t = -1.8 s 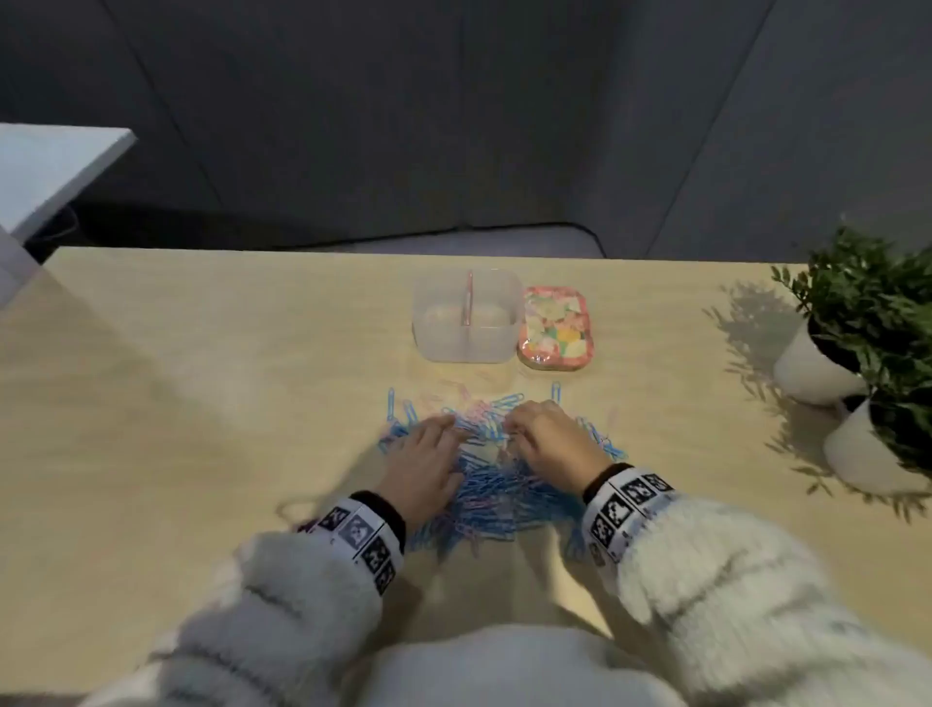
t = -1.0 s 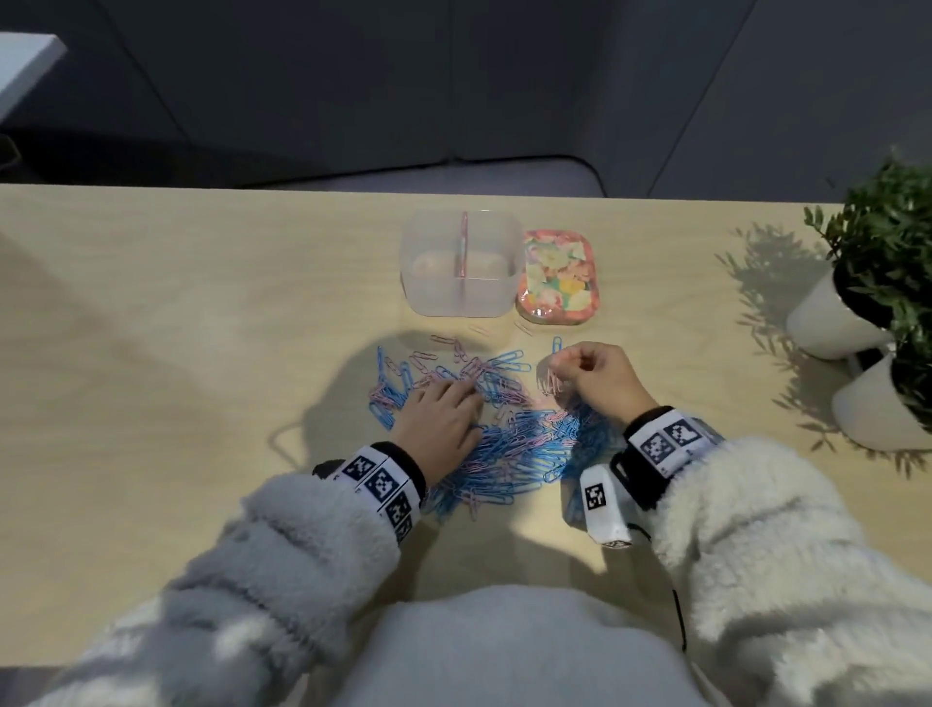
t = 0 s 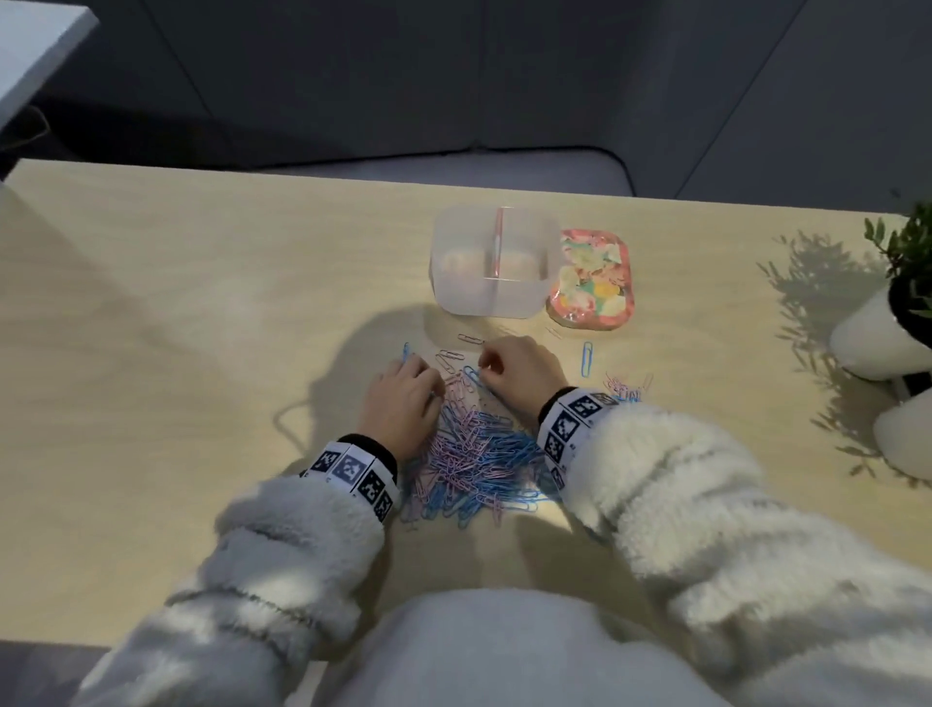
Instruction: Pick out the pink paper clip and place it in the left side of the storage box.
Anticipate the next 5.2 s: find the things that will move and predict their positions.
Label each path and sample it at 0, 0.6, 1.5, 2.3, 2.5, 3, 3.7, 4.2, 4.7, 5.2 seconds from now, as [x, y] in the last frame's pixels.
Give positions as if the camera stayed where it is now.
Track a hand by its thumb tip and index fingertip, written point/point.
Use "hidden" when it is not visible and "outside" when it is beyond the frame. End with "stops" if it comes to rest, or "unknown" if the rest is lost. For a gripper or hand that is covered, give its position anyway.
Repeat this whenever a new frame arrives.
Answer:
small bunch of pink paper clips: [470, 344] [470, 344] [465, 360] [461, 242] [461, 265] hidden hidden hidden hidden hidden
left hand: [441, 393]/[439, 393] [460, 388]/[448, 352] [460, 366]/[459, 350] [454, 359]/[448, 354] [452, 360]/[450, 357] [462, 283]/[458, 285] [452, 375]/[446, 372] [447, 428]/[439, 421] [481, 462]/[487, 460] [480, 418]/[470, 393]
right hand: [487, 370]/[481, 373] [528, 344]/[523, 348] [475, 358]/[465, 357] [467, 235]/[466, 244] [481, 239]/[472, 247] [544, 395]/[528, 402] [488, 416]/[482, 415] [497, 419]/[504, 418] [508, 411]/[511, 413] [514, 388]/[515, 394]

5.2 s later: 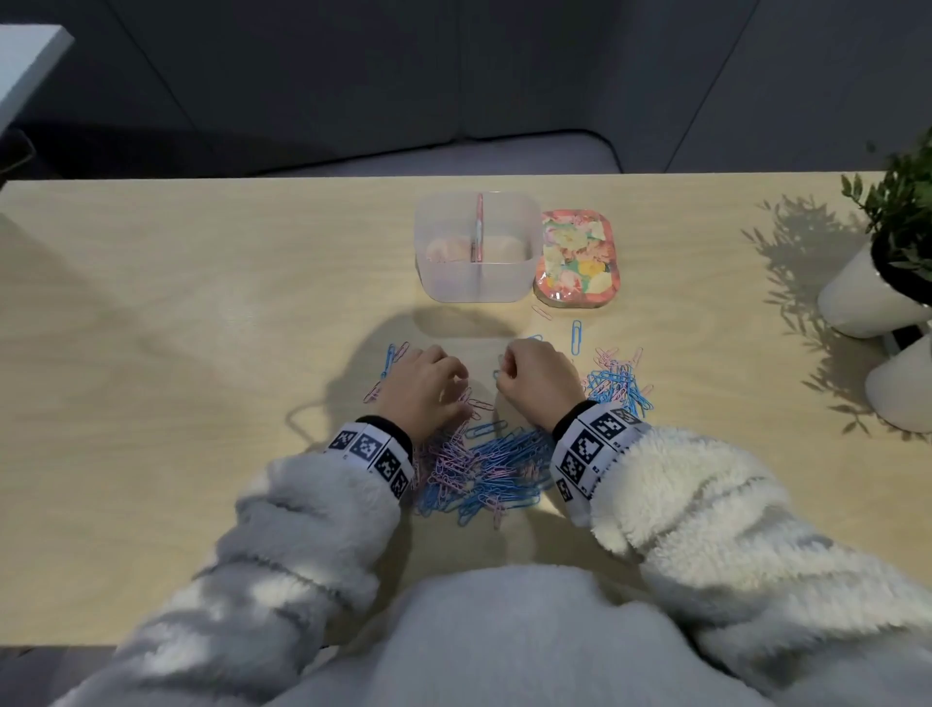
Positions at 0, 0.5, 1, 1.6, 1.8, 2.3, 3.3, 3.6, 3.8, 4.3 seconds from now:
left hand: [474, 402]/[462, 378] [375, 378]/[370, 366] [398, 399]/[400, 396] [362, 361]/[361, 359] [411, 346]/[410, 345] [431, 358]/[434, 350] [462, 388]/[444, 351] [460, 374]/[442, 349] [460, 377]/[441, 350] [456, 370]/[452, 350]
right hand: [505, 370]/[506, 376] [445, 370]/[437, 368] [441, 410]/[436, 410] [406, 403]/[414, 401] [437, 440]/[443, 438] [461, 375]/[458, 368] [523, 415]/[525, 416] [526, 398]/[519, 401] [493, 395]/[496, 396] [459, 368]/[456, 353]

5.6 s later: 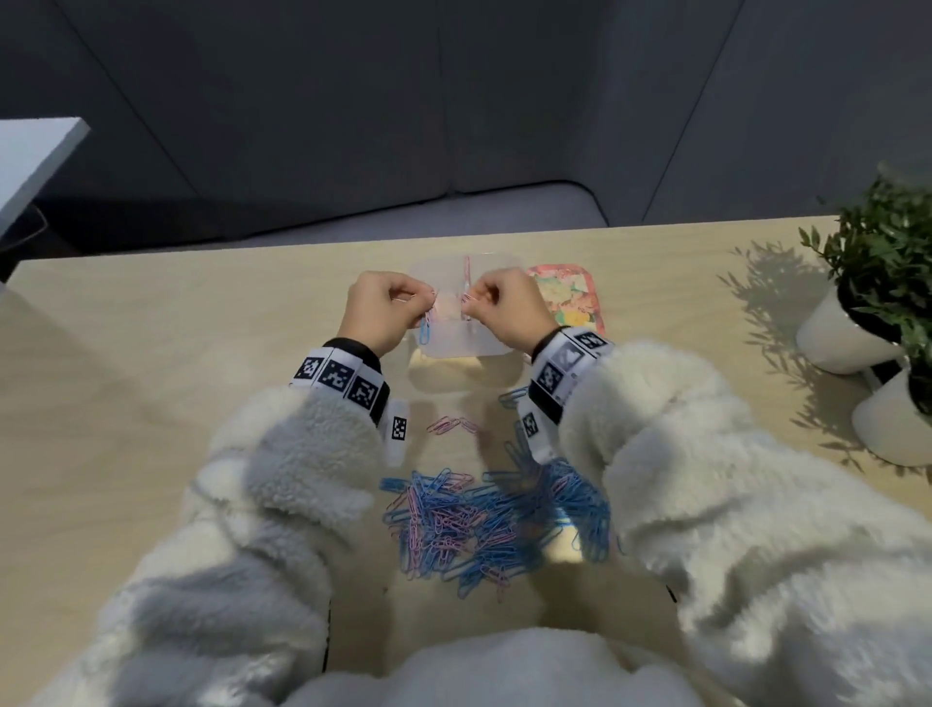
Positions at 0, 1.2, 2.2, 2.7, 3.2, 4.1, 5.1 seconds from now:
tangle of pink paper clips: [430, 309] [439, 305] [449, 319] [477, 338] [491, 330] [448, 321] [499, 362]
blue paper clip: [424, 331] [469, 321] [472, 322] [507, 305] [527, 307] [518, 334] [513, 346]
left hand: [428, 296]/[432, 297] [424, 294]/[428, 292] [443, 330]/[470, 311] [485, 317]/[502, 324] [489, 334]/[498, 335] [445, 315]/[460, 315] [488, 343]/[505, 362]
right hand: [465, 307]/[472, 311] [483, 334]/[492, 341] [489, 323]/[492, 344] [529, 295]/[521, 308] [552, 303]/[539, 318] [537, 318]/[535, 338] [528, 325]/[535, 358]

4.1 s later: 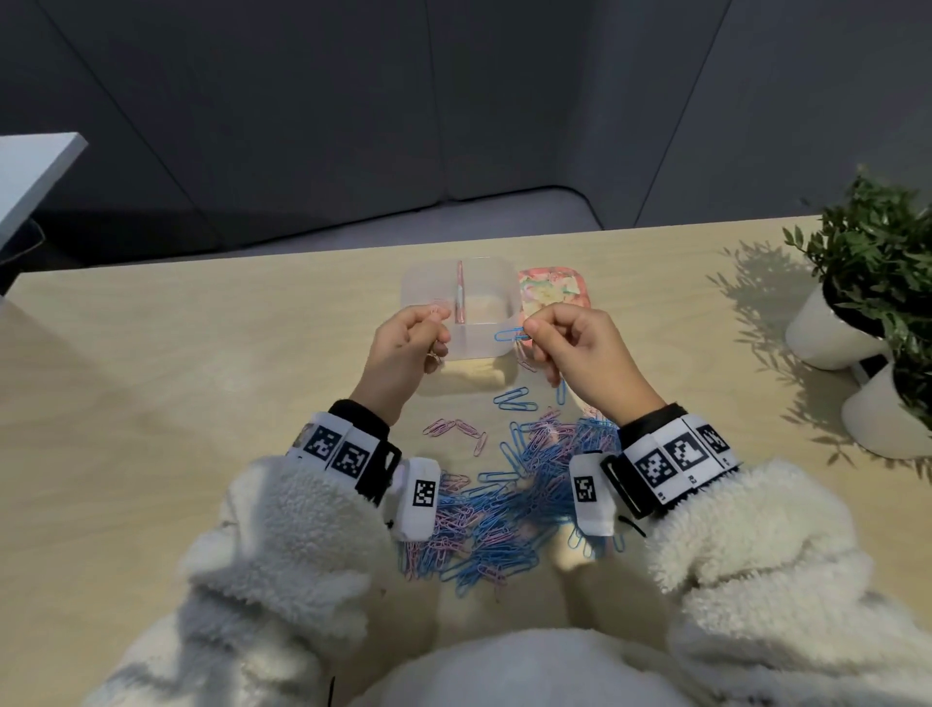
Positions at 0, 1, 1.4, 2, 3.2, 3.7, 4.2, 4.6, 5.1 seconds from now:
tangle of pink paper clips: [441, 324] [491, 363] [434, 307] hidden hidden hidden hidden hidden hidden
blue paper clip: [510, 335] [505, 347] [543, 370] hidden hidden hidden hidden hidden hidden
few loose pink paper clips: [456, 430] [456, 430] [456, 430] [456, 430] [425, 309] hidden hidden hidden hidden
bunch of pink and blue paper clips: hidden hidden hidden hidden hidden hidden [520, 414] [512, 415] [491, 398]
left hand: [437, 319]/[452, 318] [480, 345]/[497, 364] [427, 301]/[442, 312] [435, 359]/[436, 363] [427, 414]/[424, 414] [428, 351]/[428, 350] [492, 336]/[497, 343] [512, 408]/[512, 400] [480, 388]/[486, 385]
right hand: [527, 320]/[526, 339] [519, 326]/[526, 358] [552, 354]/[556, 384] [498, 426]/[483, 418] [441, 304]/[437, 313] [497, 314]/[477, 314] [621, 397]/[601, 396] [556, 426]/[538, 417] [560, 427]/[558, 434]

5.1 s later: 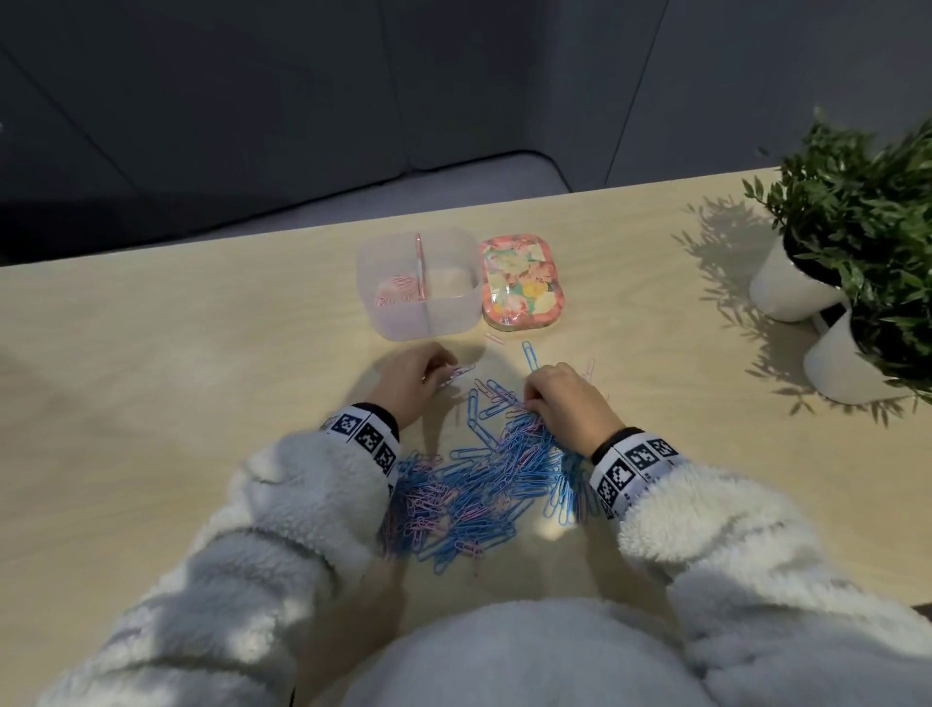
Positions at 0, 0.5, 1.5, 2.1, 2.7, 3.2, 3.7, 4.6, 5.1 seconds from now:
small bunch of pink paper clips: [530, 404] [497, 380] [511, 397] [498, 335] [506, 332] [382, 261] hidden hidden hidden
small bunch of pink paper clips: hidden hidden hidden hidden hidden hidden hidden [574, 378] [550, 374]
left hand: [447, 365]/[454, 361] [453, 354]/[471, 372] [447, 353]/[452, 354] [455, 354]/[457, 369] [482, 386]/[469, 388] [453, 395]/[445, 398] [409, 288]/[403, 286] [522, 427]/[529, 412] [517, 391]/[529, 390]
right hand: [530, 398]/[529, 405] [497, 374]/[508, 379] [515, 392]/[519, 401] [504, 341]/[506, 354] [496, 364]/[507, 365] [389, 271]/[388, 267] [466, 250]/[435, 245] [595, 403]/[585, 406] [565, 386]/[555, 383]

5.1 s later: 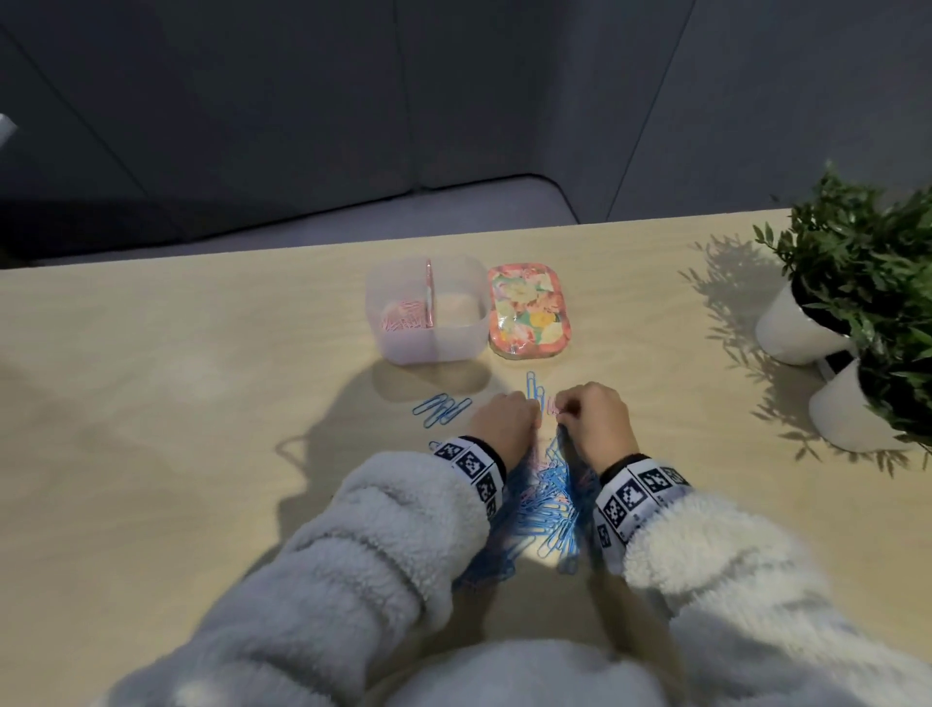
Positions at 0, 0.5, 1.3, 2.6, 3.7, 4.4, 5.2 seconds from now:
small bunch of pink paper clips: [555, 407] [584, 404] [562, 430] hidden [665, 427] [609, 442] [627, 432]
left hand: [520, 423]/[533, 421] [491, 404]/[503, 404] [502, 436]/[499, 433] [520, 411]/[514, 419] [573, 377]/[575, 359] [530, 382]/[541, 381] [502, 362]/[511, 370]
right hand: [570, 420]/[559, 416] [591, 405]/[587, 407] [559, 433]/[568, 440] [611, 440]/[595, 430] [669, 416]/[661, 411] [598, 447]/[598, 452] [620, 432]/[622, 440]

